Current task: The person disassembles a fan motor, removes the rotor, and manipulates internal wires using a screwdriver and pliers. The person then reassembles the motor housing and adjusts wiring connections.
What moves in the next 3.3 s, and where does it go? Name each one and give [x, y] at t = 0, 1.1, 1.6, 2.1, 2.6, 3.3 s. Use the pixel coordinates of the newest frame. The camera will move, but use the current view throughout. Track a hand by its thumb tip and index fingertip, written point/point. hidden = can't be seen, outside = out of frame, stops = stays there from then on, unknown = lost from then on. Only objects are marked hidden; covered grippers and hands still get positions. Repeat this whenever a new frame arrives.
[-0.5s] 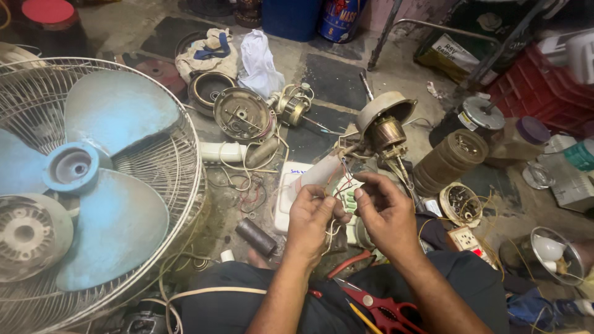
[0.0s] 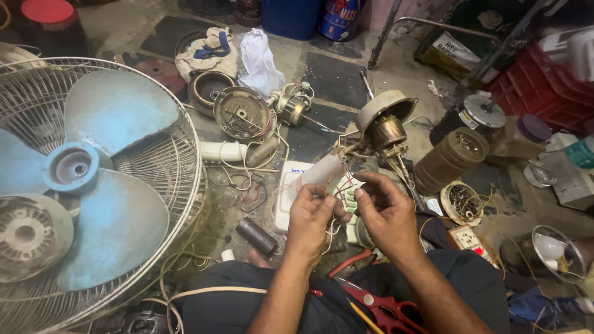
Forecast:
red-handled scissors: [381, 308] [381, 308] [381, 308] [381, 304] [429, 276] [416, 232]
right hand: [357, 192]/[358, 177] [405, 244]/[400, 233] [379, 282]/[373, 264] [397, 326]/[404, 307] [442, 311]/[446, 301] [426, 248]/[438, 252]

